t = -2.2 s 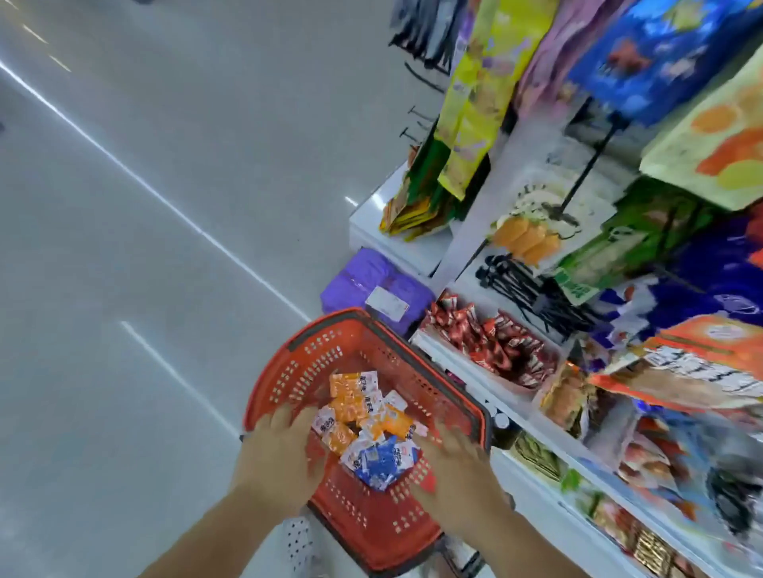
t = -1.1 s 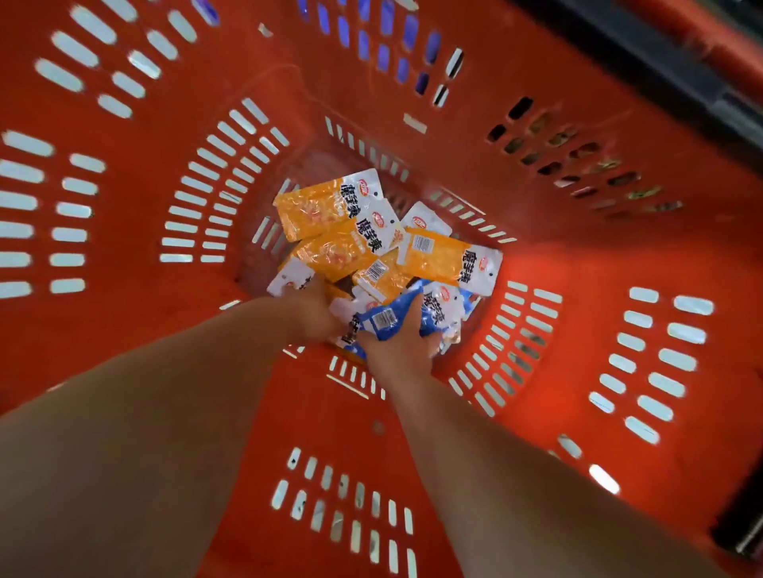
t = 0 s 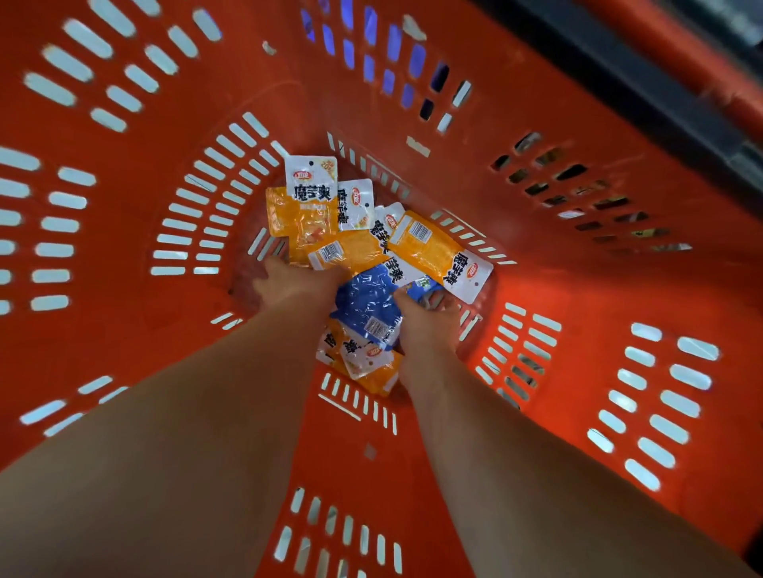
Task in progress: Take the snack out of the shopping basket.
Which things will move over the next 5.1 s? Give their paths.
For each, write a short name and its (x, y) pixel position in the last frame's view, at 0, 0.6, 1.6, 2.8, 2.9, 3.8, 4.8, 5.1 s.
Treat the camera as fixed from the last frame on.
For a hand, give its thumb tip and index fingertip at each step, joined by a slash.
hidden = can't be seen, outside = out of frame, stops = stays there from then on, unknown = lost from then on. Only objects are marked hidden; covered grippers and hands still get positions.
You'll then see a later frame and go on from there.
bunch of orange and blue snack packets: (358, 298) (372, 302) (364, 311) (362, 341) (358, 338) (281, 314) (250, 293) (235, 314)
orange snack packet: (439, 254) (439, 254) (439, 254) hidden hidden (410, 251) (370, 283) (439, 319)
orange snack packet: hidden hidden (382, 447) (373, 493) (372, 488) (316, 464) (280, 429) (292, 522)
left hand: (353, 262)/(293, 262) (375, 286)/(357, 287) (365, 293)/(337, 300) (358, 318)/(363, 291) (360, 314)/(361, 290) (308, 288)/(288, 256) (282, 256)/(251, 227) (265, 262)/(235, 218)
right hand: (389, 290)/(419, 291) (392, 266)/(416, 292) (345, 308)/(385, 248) (374, 274)/(372, 230) (378, 276)/(369, 229) (419, 248)/(428, 232) (384, 293)/(386, 270) (415, 289)/(418, 271)

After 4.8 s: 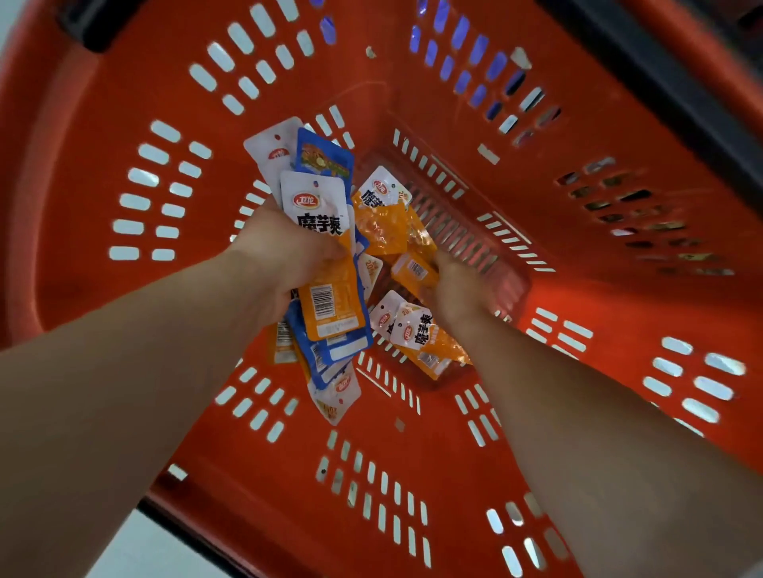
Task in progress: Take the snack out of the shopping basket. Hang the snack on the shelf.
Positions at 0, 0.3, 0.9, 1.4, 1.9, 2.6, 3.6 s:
bunch of orange and blue snack packets: (320, 268) (330, 284) hidden hidden hidden hidden hidden
orange snack packet: (415, 274) (490, 313) hidden hidden hidden hidden hidden
orange snack packet: (334, 391) (364, 459) hidden hidden hidden hidden hidden
left hand: (355, 239)/(328, 210) (366, 243)/(344, 202) unknown
right hand: (425, 285)/(430, 265) (471, 285)/(474, 268) unknown

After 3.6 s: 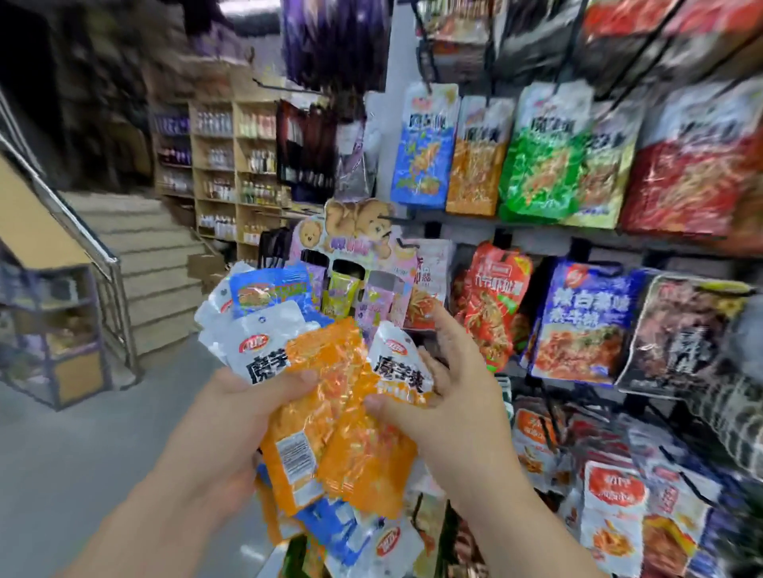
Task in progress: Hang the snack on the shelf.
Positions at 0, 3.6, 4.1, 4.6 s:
bunch of orange and blue snack packets: (286, 405) (331, 223) (362, 240) (387, 247)
orange snack packet: (376, 423) (477, 127) stops
orange snack packet: (334, 367) (388, 216) (434, 232) (504, 155)
orange snack packet: (384, 546) (409, 324) (416, 367) (443, 370)
left hand: (322, 383)/(329, 376) (361, 179)/(353, 180) (396, 214)/(393, 194) (411, 216)/(401, 198)
right hand: (367, 409)/(430, 307) (377, 175)/(411, 183) (401, 216)/(409, 161) (514, 124)/(547, 93)

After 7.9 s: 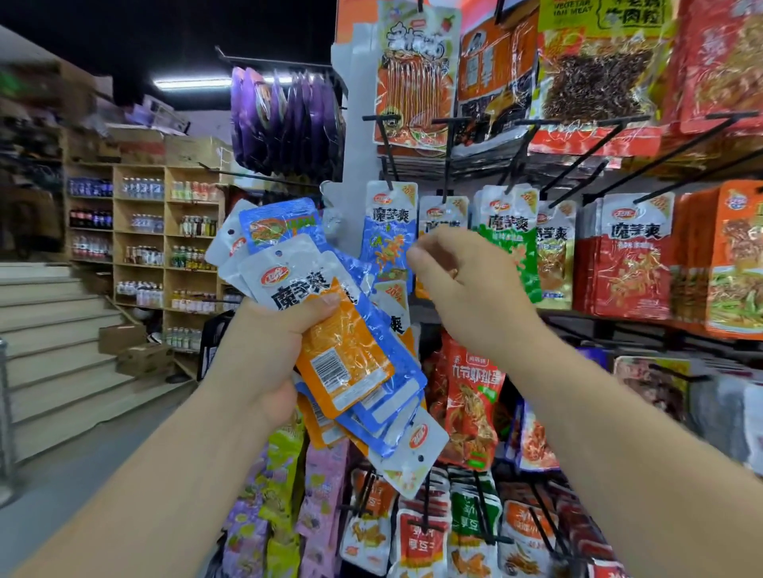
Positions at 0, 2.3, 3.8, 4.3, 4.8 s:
bunch of orange and blue snack packets: (322, 328) (351, 313) (348, 314) (301, 345) (240, 423)
orange snack packet: (397, 319) (447, 219) (436, 248) (442, 251) (442, 251)
orange snack packet: (408, 450) (396, 438) (396, 440) (416, 469) (393, 488)
left hand: (340, 297)/(330, 278) (366, 289)/(359, 273) (369, 290)/(364, 264) (319, 314)/(310, 295) (256, 390)/(251, 374)
right hand: (416, 248)/(415, 263) (464, 158)/(485, 177) (433, 266)/(425, 229) (390, 355)/(400, 334) (413, 446)/(414, 454)

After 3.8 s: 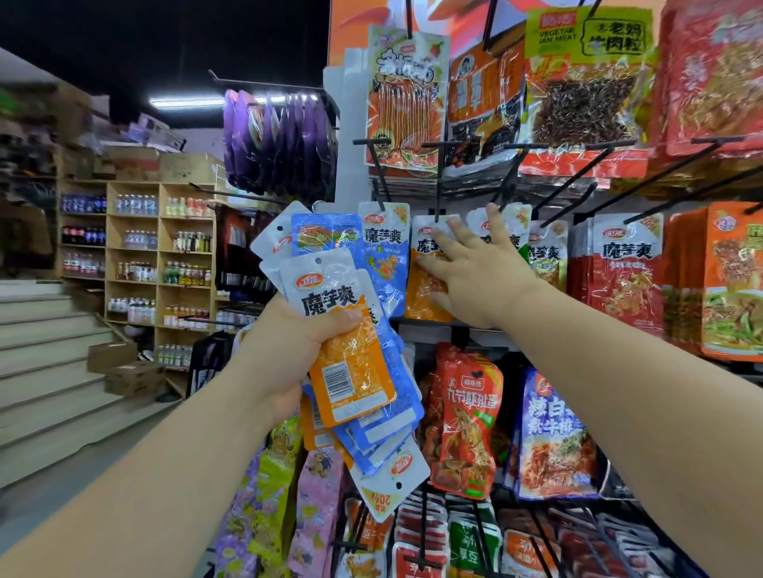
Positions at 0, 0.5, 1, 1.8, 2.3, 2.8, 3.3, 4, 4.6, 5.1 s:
bunch of orange and blue snack packets: (340, 340) (290, 374) (226, 456) (320, 329) (334, 332) (332, 336) (332, 336) (336, 335) (313, 372) (299, 426)
orange snack packet: (389, 474) (409, 510) (385, 537) (464, 287) (448, 266) (434, 247) (433, 258) (429, 269) (422, 292) (422, 292)
blue snack packet: hidden hidden hidden hidden hidden hidden hidden hidden (392, 418) (393, 464)
left hand: (361, 315)/(356, 288) (309, 341)/(300, 322) (244, 421)/(238, 403) (343, 304)/(334, 279) (356, 306)/(347, 288) (357, 312)/(348, 287) (355, 315)/(346, 286) (355, 312)/(348, 282) (324, 342)/(315, 322) (324, 398)/(315, 368)
right hand: (426, 287)/(418, 250) (382, 386)/(392, 362) (407, 479)/(409, 487) (477, 219)/(511, 252) unknown

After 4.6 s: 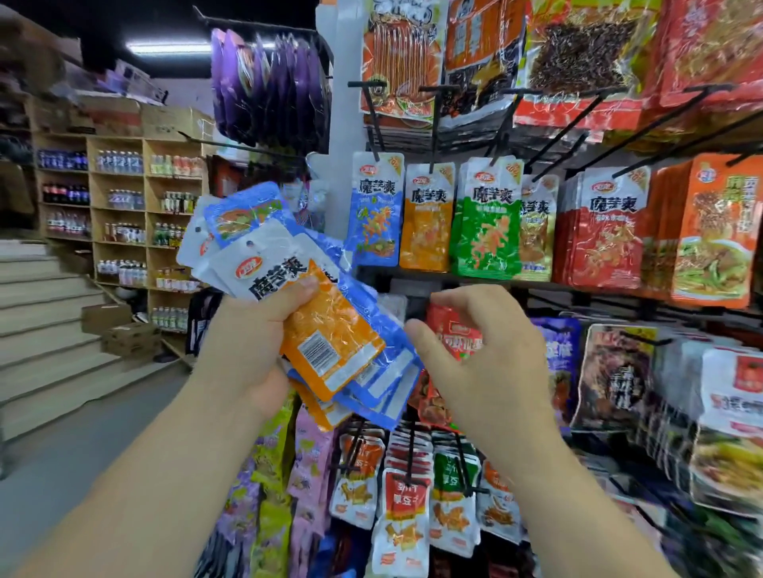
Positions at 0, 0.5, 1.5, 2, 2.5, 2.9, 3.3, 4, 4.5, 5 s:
bunch of orange and blue snack packets: (310, 310) (298, 356) (313, 350) (313, 344) (284, 293) (294, 293) (291, 287) (282, 293) (274, 284) (273, 290)
blue snack packet: (384, 352) (384, 389) (397, 366) (412, 350) (393, 213) (372, 183) (367, 189) (368, 190) (374, 187) (373, 183)
left hand: (320, 282)/(311, 263) (320, 332)/(312, 305) (346, 327)/(341, 304) (348, 321)/(342, 295) (307, 272)/(300, 251) (317, 275)/(309, 252) (313, 271)/(307, 245) (306, 275)/(298, 247) (298, 269)/(290, 236) (300, 275)/(293, 244)
right hand: (408, 324)/(429, 307) (392, 376)/(409, 401) (406, 403)/(428, 407) (400, 347)/(440, 317) (391, 186)/(390, 182) (379, 144)/(403, 151) (386, 140)/(404, 164) (382, 130)/(401, 166) (389, 139)/(404, 158) (381, 122)/(403, 156)

